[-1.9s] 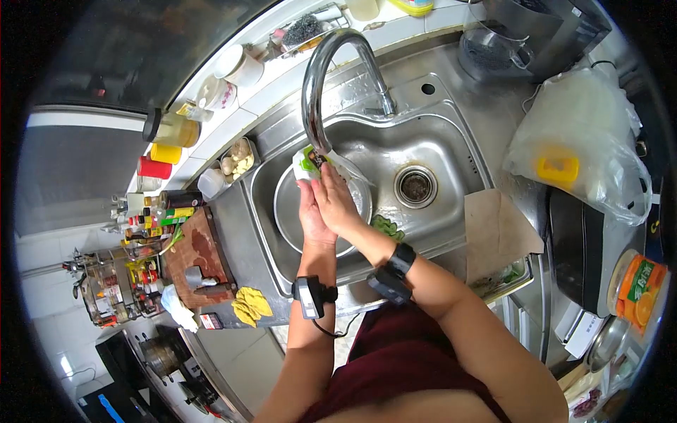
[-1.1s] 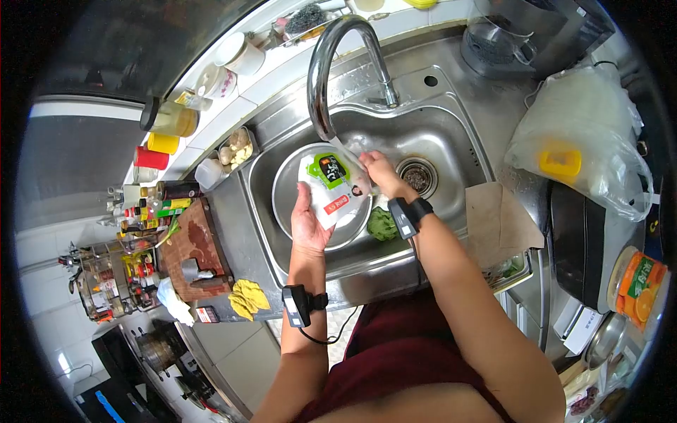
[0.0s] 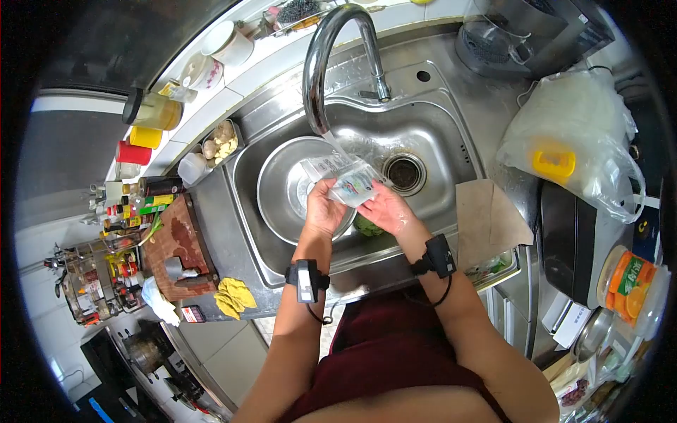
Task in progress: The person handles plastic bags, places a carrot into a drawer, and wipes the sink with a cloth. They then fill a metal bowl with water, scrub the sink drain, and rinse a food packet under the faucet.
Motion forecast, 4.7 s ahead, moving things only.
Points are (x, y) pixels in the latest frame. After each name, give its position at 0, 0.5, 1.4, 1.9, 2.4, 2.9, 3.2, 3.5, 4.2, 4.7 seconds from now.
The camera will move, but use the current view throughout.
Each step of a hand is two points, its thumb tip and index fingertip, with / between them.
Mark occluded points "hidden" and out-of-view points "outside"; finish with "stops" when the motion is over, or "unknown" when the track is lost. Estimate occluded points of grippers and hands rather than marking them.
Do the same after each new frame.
white and green food packet: (347, 178) (341, 179) (346, 183) (327, 181) (331, 189) (331, 188) (356, 193) (394, 175) (393, 185) (382, 199)
left hand: (332, 179)/(344, 168) (338, 185)/(349, 165) (330, 190)/(345, 168) (305, 191)/(318, 167) (310, 198)/(322, 175) (315, 194)/(326, 172) (356, 187)/(365, 176) (336, 137)/(351, 131) (374, 156)/(380, 157) (373, 153)/(370, 152)
right hand: (375, 182)/(364, 184) (356, 146)/(349, 141) (365, 146)/(353, 157) (366, 149)/(352, 165) (354, 160)/(351, 167) (369, 175)/(373, 169) (367, 209)/(364, 170) (397, 185)/(391, 180) (404, 191)/(399, 186) (385, 203)/(388, 207)

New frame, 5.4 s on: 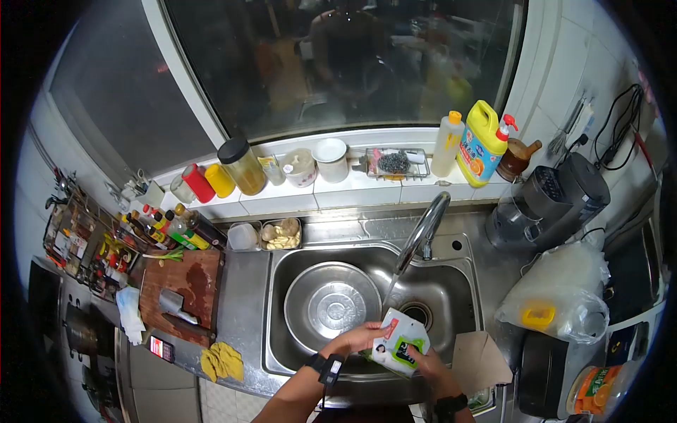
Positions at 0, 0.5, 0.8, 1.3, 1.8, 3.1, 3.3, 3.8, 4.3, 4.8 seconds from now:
white and green food packet: (401, 342) (380, 331) (366, 332) (375, 329) (372, 332) (380, 340) (383, 343) (388, 375) (376, 409) outside
left hand: (389, 328)/(396, 331) (369, 327)/(374, 324) (354, 322)/(361, 323) (364, 317)/(368, 322) (360, 321)/(365, 323) (367, 328)/(372, 330) (369, 328)/(376, 333) (329, 360)/(339, 357) (338, 422)/(347, 401) outside/(353, 412)
right hand: (409, 347)/(405, 339) (389, 313)/(396, 315) (377, 300)/(380, 308) (387, 297)/(393, 293) (418, 284)/(422, 284) (397, 320)/(400, 325) (404, 323)/(405, 329) (397, 369)/(402, 370) (429, 413)/(416, 399) outside/(431, 419)

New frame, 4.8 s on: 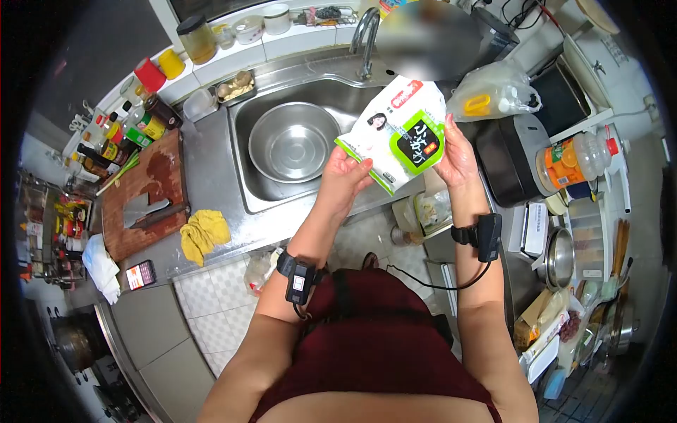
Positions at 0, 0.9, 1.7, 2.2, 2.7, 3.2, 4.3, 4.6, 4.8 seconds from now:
white and green food packet: (397, 133) (440, 219) (465, 262) (372, 194) (290, 161) (286, 149) (305, 140) (303, 143) (304, 147)
green cloth: (345, 171) (345, 171) (345, 171) (345, 171) (345, 171) (345, 171) (373, 170) stops
left hand: (371, 159)/(364, 139) (410, 221)/(411, 218) (456, 271)/(467, 243) (358, 195)/(363, 201) (281, 161)/(291, 159) (276, 151)/(286, 152) (293, 139)/(306, 143) (293, 142)/(305, 146) (294, 147)/(304, 150)
right hand: (451, 115)/(432, 108) (465, 232)/(459, 239) (477, 254)/(474, 251) (425, 173)/(428, 165) (339, 173)/(345, 174) (345, 158)/(347, 163) (356, 156)/(363, 162) (362, 156)/(372, 161) (363, 159)/(373, 162)

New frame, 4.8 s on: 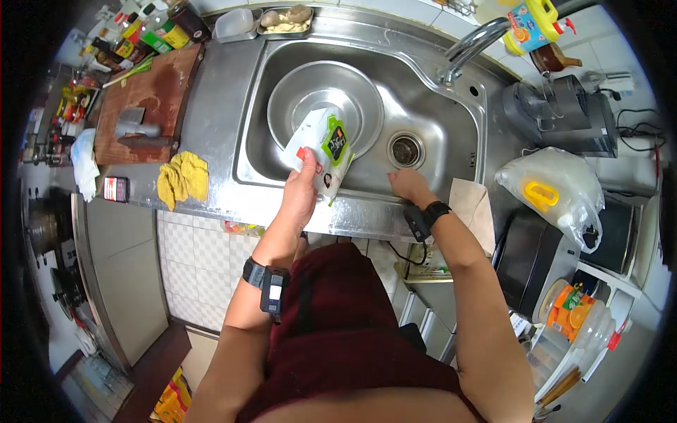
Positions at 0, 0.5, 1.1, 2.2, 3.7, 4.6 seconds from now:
white and green food packet: (322, 150) (341, 144) (363, 153) (352, 130) (353, 115) (346, 120)
green cloth: (395, 186) (395, 183) (394, 193) (358, 178) (460, 160) (463, 174)
left hand: (306, 149)/(322, 150) (327, 141)/(340, 141) (352, 147)/(361, 151) (330, 120)/(346, 116) (330, 103)/(354, 101) (321, 106)/(349, 103)
right hand: (391, 174)/(399, 181) (385, 186)/(391, 183) (390, 181)/(397, 185) (404, 163)/(398, 170) (481, 134)/(479, 115) (501, 121)/(492, 117)

